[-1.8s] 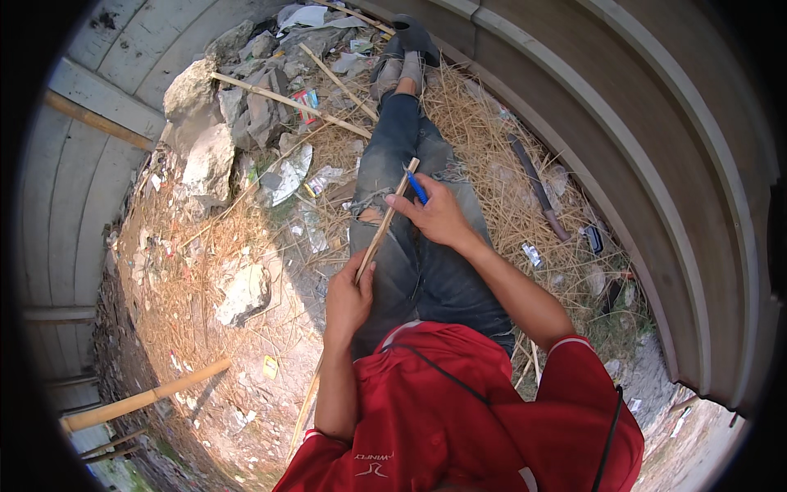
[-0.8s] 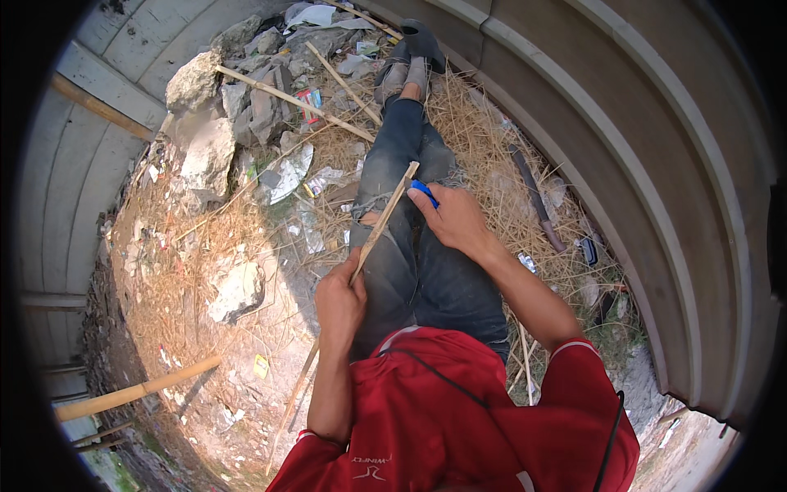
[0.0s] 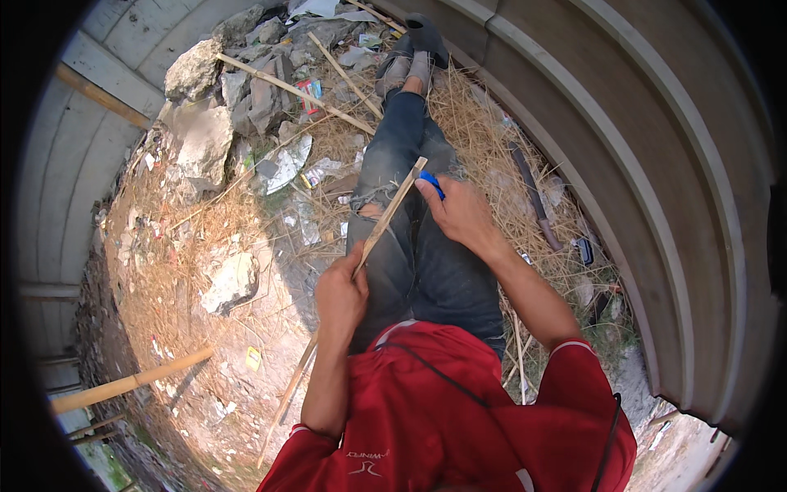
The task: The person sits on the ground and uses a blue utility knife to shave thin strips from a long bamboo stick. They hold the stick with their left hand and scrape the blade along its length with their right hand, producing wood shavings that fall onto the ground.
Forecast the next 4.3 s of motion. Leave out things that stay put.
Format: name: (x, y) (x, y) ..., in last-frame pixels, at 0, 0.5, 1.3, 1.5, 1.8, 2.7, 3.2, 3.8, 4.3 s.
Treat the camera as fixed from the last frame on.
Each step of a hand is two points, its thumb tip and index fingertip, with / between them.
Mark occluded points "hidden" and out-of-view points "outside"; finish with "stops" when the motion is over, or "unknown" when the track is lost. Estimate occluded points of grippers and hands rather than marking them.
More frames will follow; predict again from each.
long flat bamboo stick: (360, 264) (360, 260) (146, 280) (156, 241) (316, 193) (370, 141) (355, 150) (328, 163) (343, 153)
blue utility knife: (433, 184) (428, 174) (445, 184) (433, 195) (396, 196) (379, 114) (390, 240) (360, 215) (371, 229)
left hand: (362, 267)/(363, 244) (364, 256)/(363, 237) (79, 283)/(70, 260) (98, 327)/(89, 265) (264, 246)/(277, 201) (378, 260)/(366, 250) (388, 256)/(383, 253) (370, 248)/(363, 240) (376, 250)/(370, 245)
right hand: (413, 198)/(432, 207) (425, 167)/(442, 181) (442, 162)/(440, 198) (425, 185)/(420, 210) (373, 183)/(366, 199) (352, 130)/(373, 137) (401, 246)/(408, 236) (374, 210)/(380, 208) (381, 234)/(383, 230)

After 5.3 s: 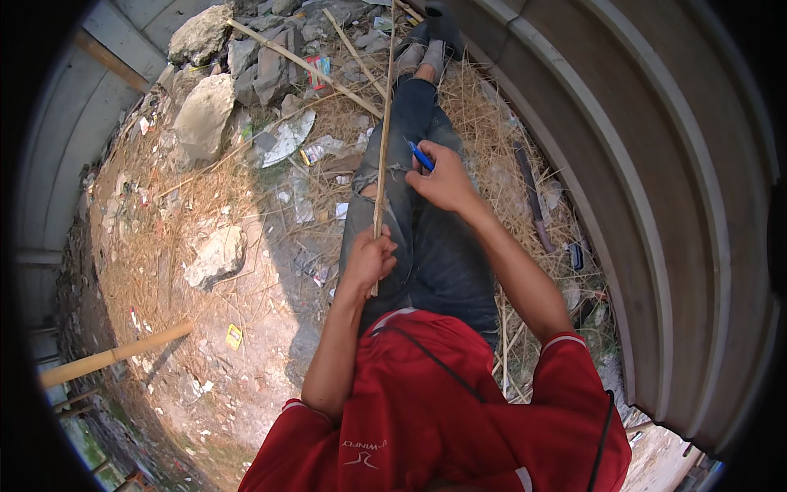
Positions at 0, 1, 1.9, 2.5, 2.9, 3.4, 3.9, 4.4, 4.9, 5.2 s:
long flat bamboo stick: (385, 135) (374, 125) (422, 116) (395, 111) (403, 107) (434, 125) (401, 116) (467, 124) (391, 116) (400, 104)
blue utility knife: (423, 159) (415, 189) (456, 121) (406, 211) (411, 176) (474, 94) (400, 206) (458, 111) (430, 174) (403, 197)
left hand: (391, 242)/(388, 233) (378, 240)/(380, 237) (398, 249)/(395, 244) (392, 232)/(387, 226) (385, 237)/(374, 229) (407, 278)/(403, 272) (392, 222)/(393, 238) (415, 273)/(413, 287) (384, 226)/(385, 242) (391, 226)/(389, 238)
right hand: (406, 175)/(417, 169) (423, 194)/(425, 192) (456, 131)/(462, 130) (417, 210)/(419, 206) (426, 175)/(426, 177) (480, 109)/(482, 107) (416, 208)/(417, 209) (465, 120)/(472, 119) (437, 177)/(438, 175) (417, 201)/(419, 197)

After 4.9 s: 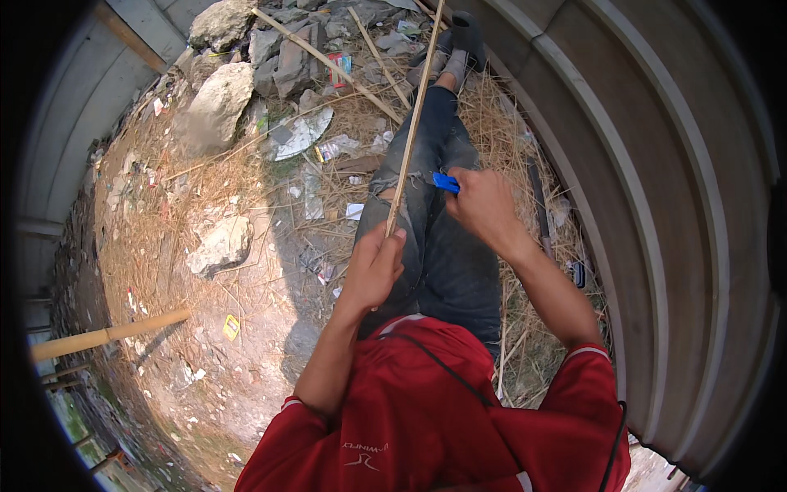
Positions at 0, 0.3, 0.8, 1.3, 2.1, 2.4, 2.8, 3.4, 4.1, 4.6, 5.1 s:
long flat bamboo stick: (414, 123) (424, 111) (416, 113) (423, 107) (440, 133) (448, 118) (407, 106) (429, 89) (410, 83) (427, 95) (436, 94)
blue utility knife: (446, 183) (418, 204) (418, 213) (423, 182) (507, 18) outside (538, 27) (466, 111) (419, 179) (434, 141) (436, 187)
left hand: (399, 232)/(398, 248) (405, 232)/(402, 244) (403, 231)/(403, 239) (398, 230)/(392, 234) (379, 299)/(374, 303) (351, 300)/(348, 298) (332, 315)/(329, 314) (388, 218)/(400, 232) (396, 203)/(405, 219) (410, 228)/(410, 245) (412, 212)/(417, 231)
right hand: (454, 187)/(454, 185) (432, 209)/(434, 205) (429, 216)/(431, 213) (439, 180)/(439, 180) (522, 30)/(521, 32) outside/(589, 2) (648, 0)/(650, 2) (468, 117)/(472, 116) (432, 185)/(430, 180) (455, 148)/(456, 148) (454, 190)/(452, 189)

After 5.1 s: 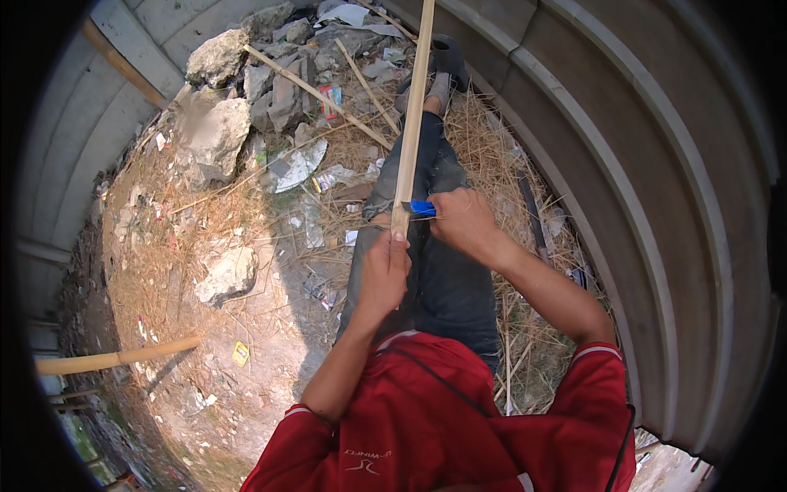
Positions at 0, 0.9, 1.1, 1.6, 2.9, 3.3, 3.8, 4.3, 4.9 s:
long flat bamboo stick: (413, 121) (396, 133) (413, 138) (499, 181) (403, 113) (397, 108) (419, 125) (453, 155) (484, 175)
blue utility knife: (423, 208) (418, 117) (451, 72) (618, 43) (426, 180) (422, 187) (433, 150) (519, 71) (584, 44)
left hand: (400, 233)/(407, 251) (369, 269)/(374, 286) (370, 294)/(372, 307) (349, 353)/(338, 358) (396, 222)/(399, 237) (393, 219)/(393, 234) (405, 253)/(397, 267) (374, 313)/(369, 320) (366, 363)/(360, 362)
right hand: (441, 210)/(439, 209) (437, 117)/(440, 119) (461, 84)/(464, 86) (608, 48)/(611, 50) (431, 189)/(437, 183) (429, 193)/(436, 189) (446, 156)/(452, 158) (530, 84)/(536, 86) (582, 53)/(589, 55)

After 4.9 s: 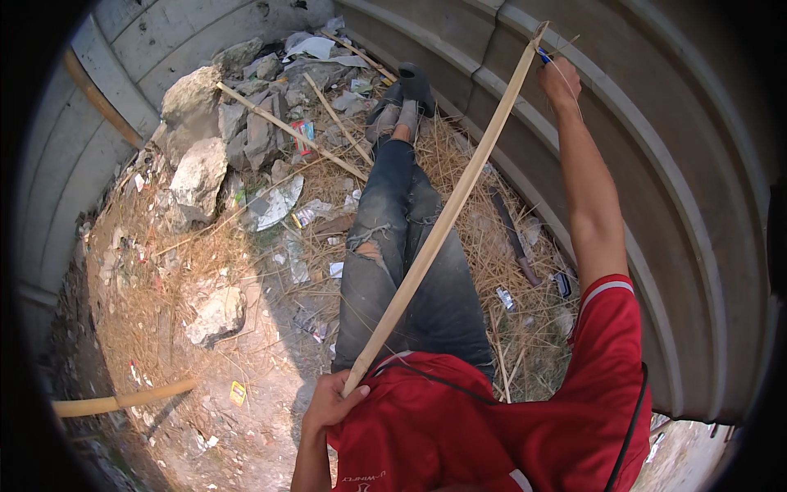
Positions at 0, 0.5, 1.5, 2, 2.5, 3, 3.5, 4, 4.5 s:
long flat bamboo stick: (460, 197) (383, 179) (431, 164) (394, 174) (380, 182) (384, 147) (361, 142) (355, 154) (407, 149)
blue utility knife: (545, 58) (542, 49) (558, 34) (566, 26) (469, 207) (426, 224) (417, 232) (481, 209) (443, 235)
left hand: (367, 387)/(360, 387) (346, 387)/(333, 398) (356, 348)/(346, 359) (348, 361)/(340, 372) (361, 331)/(352, 345) (402, 232)/(388, 240) (395, 225)/(383, 232) (390, 231)/(376, 233) (413, 246)/(402, 247)
right hand: (543, 67)/(550, 68) (519, 40)/(527, 52) outside (543, 10)/(540, 23) (460, 208)/(472, 217) (418, 233)/(429, 227) (409, 239)/(421, 232) (453, 221)/(462, 201) (426, 246)/(428, 240)

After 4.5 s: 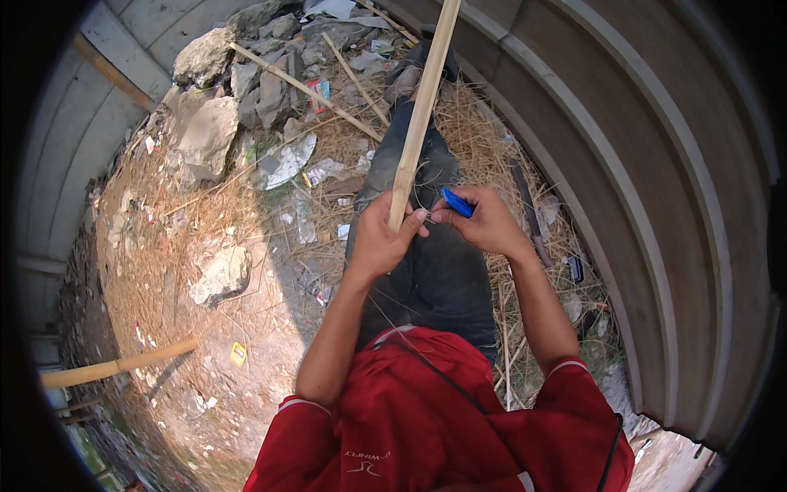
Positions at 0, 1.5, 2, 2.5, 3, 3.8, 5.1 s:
long flat bamboo stick: (423, 108) (459, 152) (484, 167) (492, 160) (450, 123) (484, 135) (485, 145)
blue utility knife: (456, 203) (500, 94) (589, 31) (590, 16) outside (594, 6) (614, 30)
left hand: (422, 212)/(411, 212) (410, 299)/(404, 307) (372, 345)/(369, 339) (370, 338)/(366, 339) (369, 286)/(362, 296) (374, 293)/(371, 305) (364, 296)/(358, 314)
right hand: (437, 213)/(440, 207) (509, 107)/(513, 107) (596, 45)/(599, 45) (568, 8)/(566, 18) outside (586, 12)/outside (592, 15)/(594, 16)

